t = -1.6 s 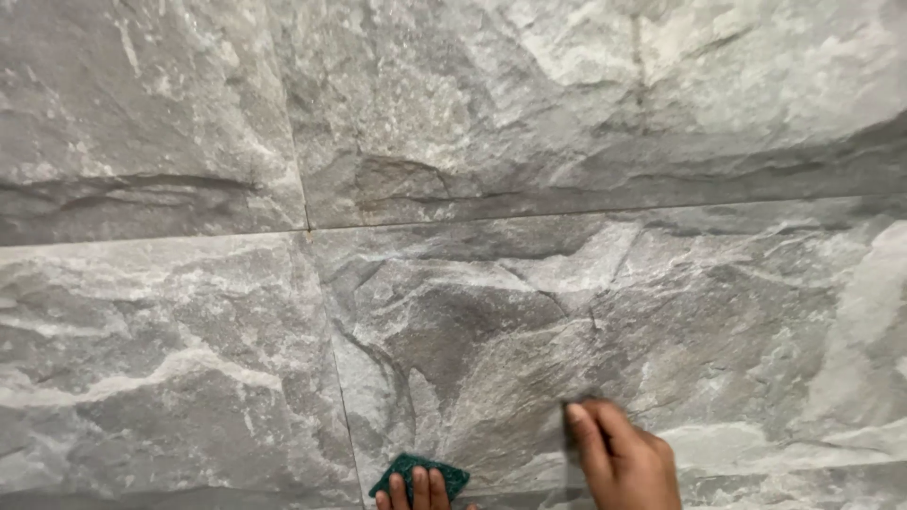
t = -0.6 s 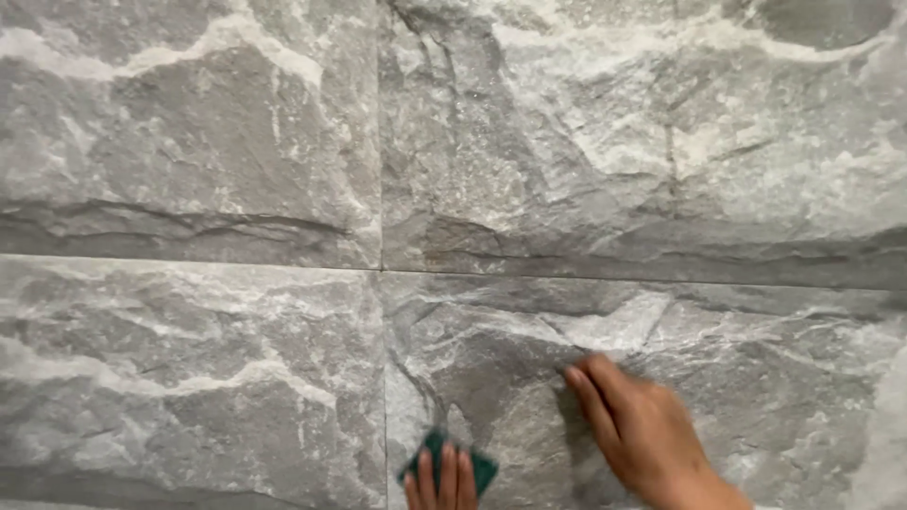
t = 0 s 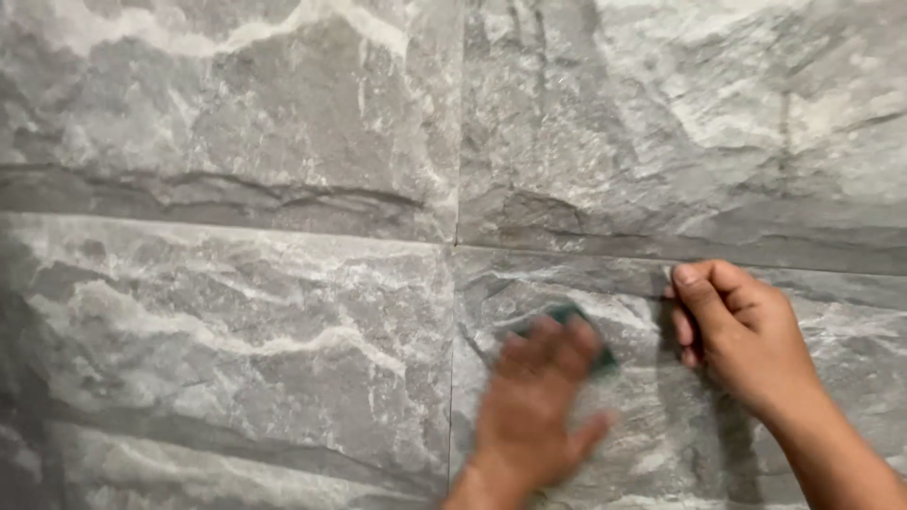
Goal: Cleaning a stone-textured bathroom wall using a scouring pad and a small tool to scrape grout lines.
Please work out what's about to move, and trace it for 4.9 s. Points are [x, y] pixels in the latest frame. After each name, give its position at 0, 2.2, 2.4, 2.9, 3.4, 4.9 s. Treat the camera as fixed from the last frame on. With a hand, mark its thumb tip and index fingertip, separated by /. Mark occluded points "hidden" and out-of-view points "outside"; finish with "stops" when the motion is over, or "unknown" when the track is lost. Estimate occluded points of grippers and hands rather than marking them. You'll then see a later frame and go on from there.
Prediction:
green scouring pad: [563, 340] [451, 459] [462, 451] [441, 475] [439, 473] [458, 445]
small metal scraper blade: [669, 272] [543, 448] [521, 388] [498, 393] [476, 384] outside
left hand: [615, 414]/[591, 331] outside/[466, 457] [502, 497]/[478, 444] [478, 504]/[460, 463] outside/[453, 469] outside/[480, 446]
right hand: [677, 274]/[664, 303] [558, 458]/[559, 456] [528, 399]/[534, 402] [514, 394]/[519, 387] [477, 396]/[500, 402] outside

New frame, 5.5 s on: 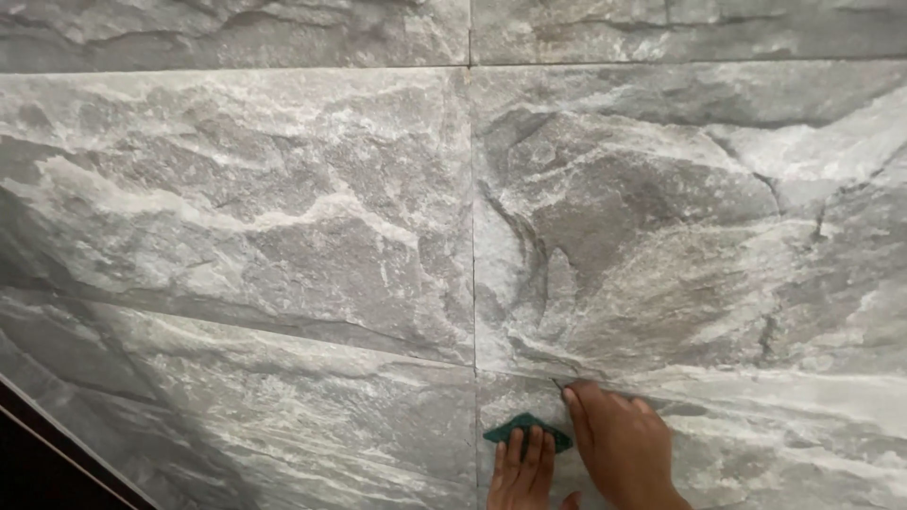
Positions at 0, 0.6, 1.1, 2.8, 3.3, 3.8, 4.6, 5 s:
green scouring pad: [527, 433] [523, 431] [522, 433] [640, 403] [517, 375] stops
small metal scraper blade: [558, 385] [554, 380] [554, 384] hidden [609, 390] [608, 394] [613, 388] [606, 388]
left hand: [574, 491]/[543, 439] [573, 493]/[540, 438] [569, 492]/[537, 434] [689, 459]/[648, 398] [566, 411]/[526, 371] [571, 414]/[532, 376] stops

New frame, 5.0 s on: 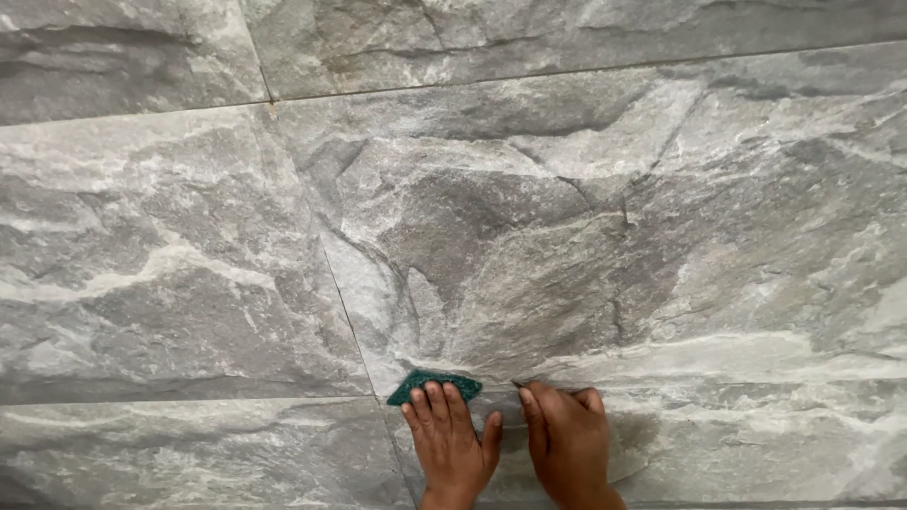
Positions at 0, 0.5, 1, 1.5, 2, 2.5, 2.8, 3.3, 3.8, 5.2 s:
green scouring pad: [434, 388] [435, 393] [436, 392] [436, 391] [437, 390] [433, 386] [446, 378] [513, 385] [520, 351] [487, 407]
small metal scraper blade: [516, 384] [518, 385] [517, 389] [508, 371] [514, 370] [551, 377] [567, 410] [632, 450] [658, 469] [558, 393]
left hand: [495, 416]/[446, 388] [497, 419]/[446, 391] [500, 419]/[448, 391] [500, 417]/[447, 388] [500, 419]/[448, 389] [499, 416]/[450, 385] [502, 412]/[459, 374] [561, 441]/[546, 395] [578, 414]/[558, 359] [542, 442]/[508, 402]
right hand: [527, 394]/[528, 393] [527, 396]/[528, 395] [527, 396]/[531, 394] [515, 377]/[523, 380] [516, 380]/[524, 380] [546, 395]/[546, 397] [576, 421]/[568, 425] [638, 456]/[638, 465] [673, 482]/[667, 490] [560, 405]/[564, 402]

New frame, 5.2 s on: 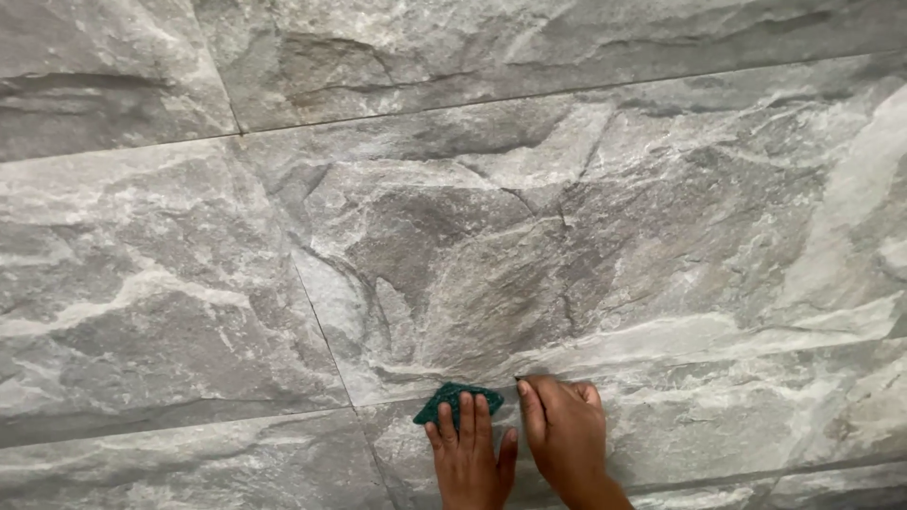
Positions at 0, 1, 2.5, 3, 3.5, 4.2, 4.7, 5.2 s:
green scouring pad: [458, 405] [493, 382] [561, 392] [570, 403] stops
small metal scraper blade: [519, 378] [570, 420] [711, 454] [630, 385] [627, 393] [629, 387] stops
left hand: [510, 433]/[477, 397] [555, 417]/[517, 376] [618, 405]/[568, 386] [605, 428]/[590, 397] [611, 429]/[591, 396] [616, 430]/[584, 398] [621, 433]/[586, 397] [628, 438]/[588, 397]
right hand: [522, 388]/[525, 386] [584, 428]/[584, 429] [723, 453]/[717, 455] [643, 392]/[641, 390] [636, 399]/[637, 400] [637, 394]/[636, 393] stops

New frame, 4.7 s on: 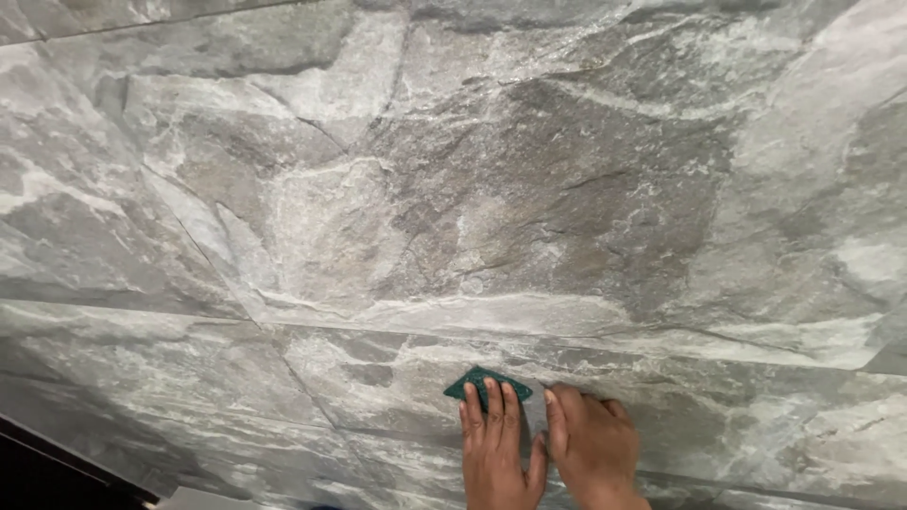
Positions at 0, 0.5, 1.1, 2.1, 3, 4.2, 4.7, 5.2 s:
green scouring pad: [488, 387] [487, 389] [485, 389] [483, 390] [547, 400] [595, 391] [724, 382] [573, 378]
small metal scraper blade: [546, 387] [547, 388] [539, 383] [536, 384] [602, 411] hidden hidden [732, 471]
left hand: [536, 435]/[502, 387] [540, 442]/[501, 388] [541, 445]/[501, 386] [538, 444]/[499, 387] [580, 455]/[556, 395] [650, 466]/[623, 398] [775, 475]/[760, 397] [637, 438]/[594, 378]
right hand: [550, 398]/[555, 399] [553, 398]/[556, 396] [541, 396]/[547, 399] [539, 392]/[546, 397] [606, 420]/[610, 418] unknown

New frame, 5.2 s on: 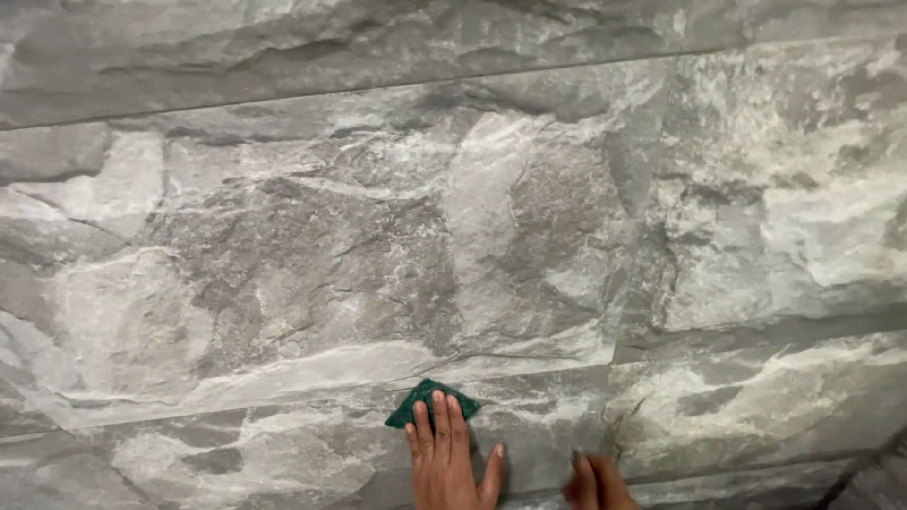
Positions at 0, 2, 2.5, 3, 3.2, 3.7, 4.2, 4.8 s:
green scouring pad: [432, 407] [449, 394] [413, 386] [392, 395] [397, 395] [390, 395] stops
small metal scraper blade: [575, 455] hidden hidden [561, 424] [458, 361] [443, 367] stops
left hand: [495, 448]/[449, 401] [523, 437]/[475, 391] [482, 414]/[426, 380] [451, 420]/[392, 390] [455, 417]/[399, 389] [450, 418]/[393, 388] stops

